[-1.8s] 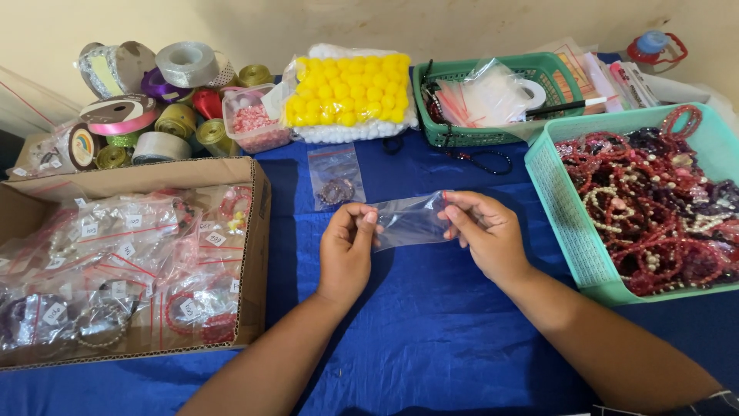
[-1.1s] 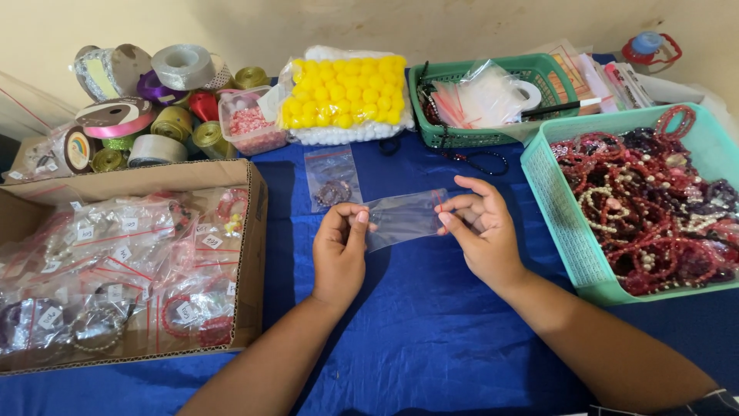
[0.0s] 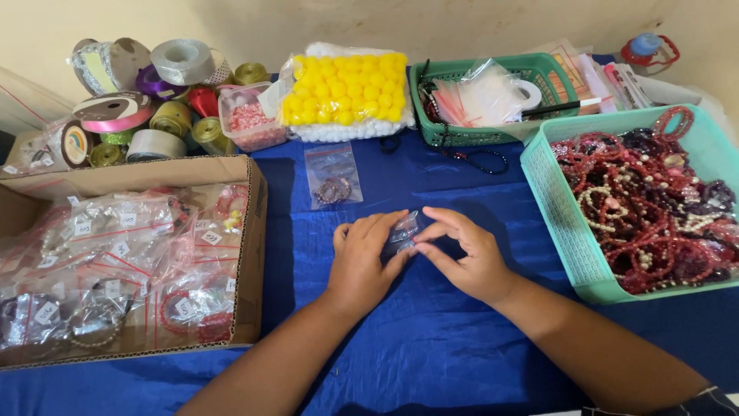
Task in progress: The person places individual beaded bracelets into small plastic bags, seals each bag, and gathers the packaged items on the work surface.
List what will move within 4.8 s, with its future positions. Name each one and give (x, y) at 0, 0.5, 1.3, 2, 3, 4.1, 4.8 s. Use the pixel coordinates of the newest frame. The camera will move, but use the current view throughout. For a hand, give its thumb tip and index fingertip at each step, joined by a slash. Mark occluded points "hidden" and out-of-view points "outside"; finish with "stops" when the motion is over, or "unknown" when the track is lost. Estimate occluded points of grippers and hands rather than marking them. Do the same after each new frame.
small clear zip bag: (400, 235) (410, 246) (406, 239) stops
black and white beaded bracelet: hidden hidden (604, 209) (586, 205) (633, 174) (441, 220) (432, 235)
left hand: (412, 254)/(405, 214) (416, 262)/(411, 227) (411, 256)/(403, 224) (412, 249)/(401, 223) (410, 248)/(403, 223) (408, 254)/(396, 215) (409, 260)/(400, 210)
right hand: (422, 250)/(426, 210) (422, 237)/(427, 201) (589, 185)/(588, 168) (607, 202)/(612, 196) (661, 140)/(656, 168) (436, 225)/(434, 216) (429, 243)/(418, 224)

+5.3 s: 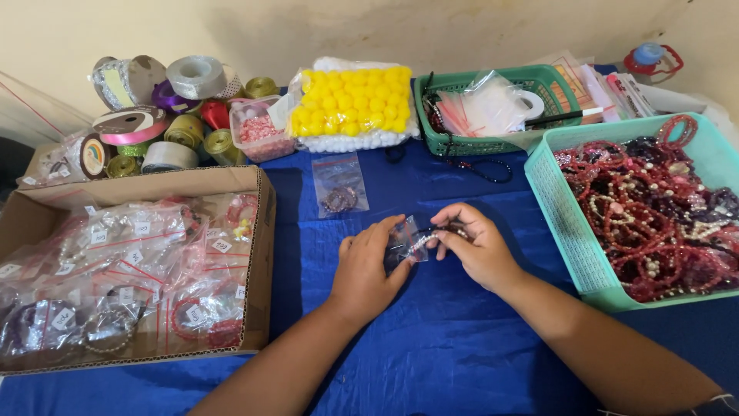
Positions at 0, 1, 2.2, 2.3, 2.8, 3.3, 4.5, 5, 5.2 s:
small clear zip bag: (405, 244) (411, 247) (413, 235) (420, 233) (427, 248) (421, 271) (428, 289) (420, 275) (417, 272)
black and white beaded bracelet: (434, 239) (430, 243) (413, 237) (416, 238) (427, 258) (415, 277) (425, 293) (417, 278) (414, 277)
left hand: (411, 264)/(400, 218) (422, 274)/(406, 220) (411, 262)/(394, 210) (414, 266)/(392, 210) (421, 275)/(423, 252) (394, 239)/(398, 237) (414, 255)/(409, 251) (401, 240)/(401, 240) (397, 237)/(398, 238)
right hand: (440, 235)/(434, 226) (445, 235)/(443, 227) (440, 231)/(435, 227) (451, 219)/(446, 213) (454, 216)/(449, 201) (439, 234)/(438, 211) (426, 256)/(432, 217) (437, 244)/(446, 209) (437, 241)/(449, 205)

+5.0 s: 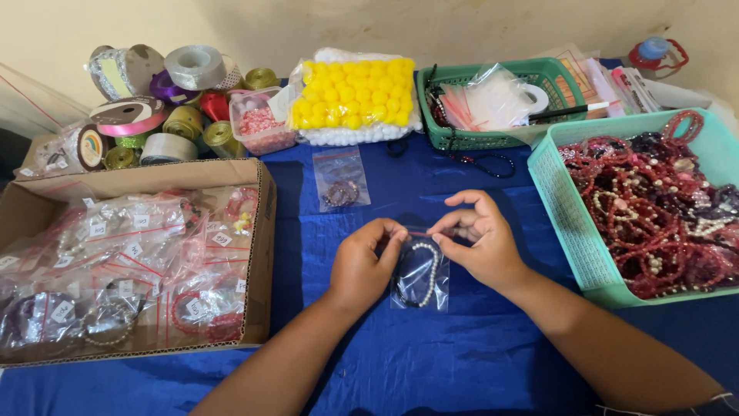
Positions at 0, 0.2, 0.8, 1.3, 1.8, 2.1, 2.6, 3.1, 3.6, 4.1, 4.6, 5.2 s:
small clear zip bag: (420, 270) (418, 267) (413, 252) (415, 255) (406, 209) (366, 189) (371, 184) (349, 184) stops
black and white beaded bracelet: (418, 273) (415, 272) (408, 260) (413, 263) (405, 221) (367, 195) (369, 187) (350, 187) stops
small clear zip bag: hidden hidden hidden hidden hidden hidden hidden hidden hidden hidden (473, 186) (438, 259)
left hand: (402, 235)/(402, 235) (399, 232)/(399, 233) (388, 225)/(393, 229) (390, 227)/(394, 212) (397, 226)/(387, 201) (373, 194)/(354, 174) (378, 198)/(350, 162) (408, 258)/(405, 231) (391, 267)/(389, 234) (391, 268)/(387, 234) (400, 265)/(394, 222) (407, 252)/(417, 252)
right hand: (438, 239)/(448, 203) (439, 236)/(451, 199) (443, 224)/(455, 187) (438, 225)/(439, 210) (460, 212)/(464, 194) (456, 220)/(462, 199) (456, 220)/(461, 199) (443, 229)/(449, 212) (471, 156)/(474, 136) (488, 142)/(479, 140) (458, 171)/(450, 162) (437, 239)/(429, 223)

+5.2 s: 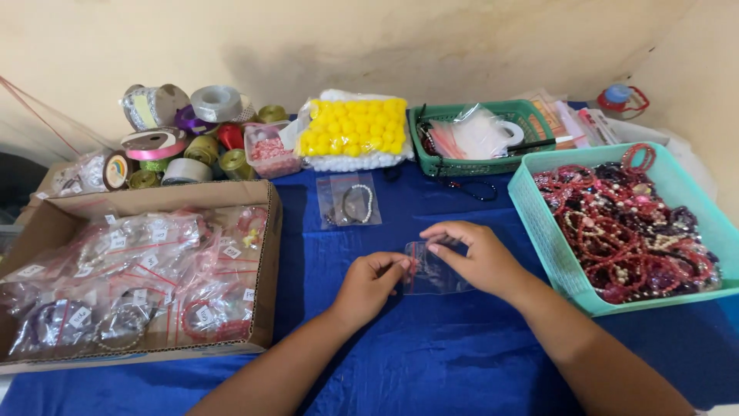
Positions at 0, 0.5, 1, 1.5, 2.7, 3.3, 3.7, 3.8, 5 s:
small clear zip bag: (434, 269) (412, 241) (398, 242) (406, 253) (406, 248) (403, 248) (409, 249) (408, 249) (413, 243)
left hand: (406, 264)/(415, 264) (404, 264)/(403, 263) (404, 269)/(404, 268) (409, 274)/(407, 270) (394, 258)/(388, 231) (391, 255)/(385, 252) (379, 245)/(376, 252) (379, 243)/(375, 252) (380, 245)/(370, 232)
right hand: (433, 250)/(426, 236) (407, 286)/(419, 267) (412, 271)/(416, 264) (425, 259)/(431, 253) (436, 252)/(430, 253) (435, 243)/(432, 241) (444, 236)/(438, 233) (443, 238)/(436, 235) (448, 233)/(445, 222)

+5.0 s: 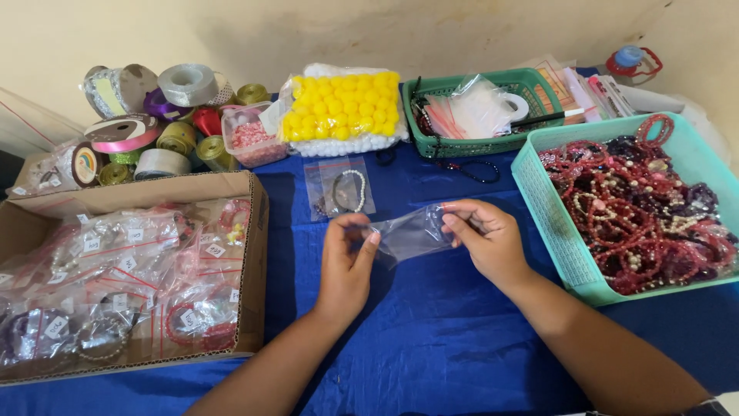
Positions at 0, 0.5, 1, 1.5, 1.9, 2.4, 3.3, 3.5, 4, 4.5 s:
small clear zip bag: (412, 232) (407, 248) (413, 247) (409, 243) (406, 240) (404, 238) (402, 237) (404, 239) (405, 241) (410, 247)
red beaded bracelet with pink bead: hidden hidden hidden hidden (595, 200) (599, 200) (638, 164) (632, 166) (548, 202) (452, 226)
left hand: (376, 236)/(366, 222) (417, 273)/(403, 220) (417, 266)/(408, 223) (413, 264)/(398, 215) (409, 262)/(394, 214) (408, 258)/(392, 212) (406, 258)/(390, 212) (408, 259)/(391, 212) (409, 262)/(391, 216) (411, 268)/(399, 222)
right hand: (450, 220)/(446, 209) (421, 264)/(416, 246) (420, 256)/(417, 239) (521, 202)/(514, 187) (598, 195)/(591, 190) (592, 204)/(591, 198) (676, 133)/(652, 147) (671, 139)/(645, 143) (569, 163)/(546, 174) (443, 220)/(435, 216)

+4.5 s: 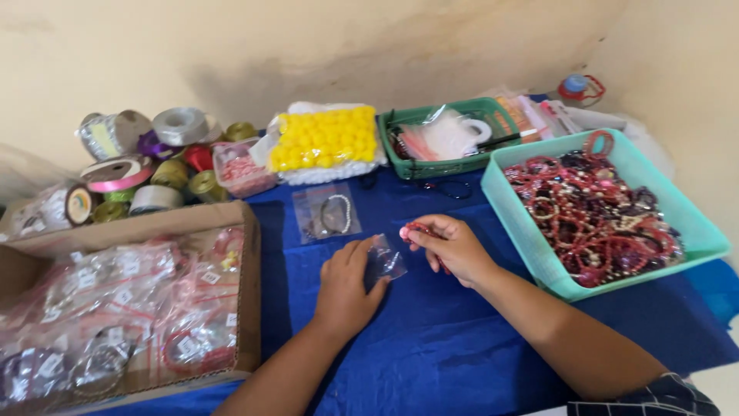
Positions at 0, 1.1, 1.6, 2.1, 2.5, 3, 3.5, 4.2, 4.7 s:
small clear zip bag: (385, 260) (393, 269) (388, 263) (399, 272) (384, 287) (389, 288) (386, 289) (389, 283) (393, 251)
red beaded bracelet with pink bead: (423, 239) (418, 265) (409, 262) (414, 263) (405, 266) (395, 254) (390, 278) (388, 287) (392, 256)
left hand: (386, 281)/(373, 237) (393, 291)/(390, 246) (393, 284)/(382, 246) (399, 287)/(393, 260) (393, 280)/(388, 261) (396, 278)/(386, 258) (389, 272)/(379, 250) (386, 263)/(383, 255) (386, 268)/(388, 262)
right hand: (414, 234)/(407, 231) (414, 244)/(410, 231) (417, 256)/(397, 246) (417, 244)/(421, 235) (409, 251)/(404, 242) (418, 242)/(415, 224) (410, 259)/(398, 252) (407, 262)/(403, 260) (417, 244)/(414, 217)

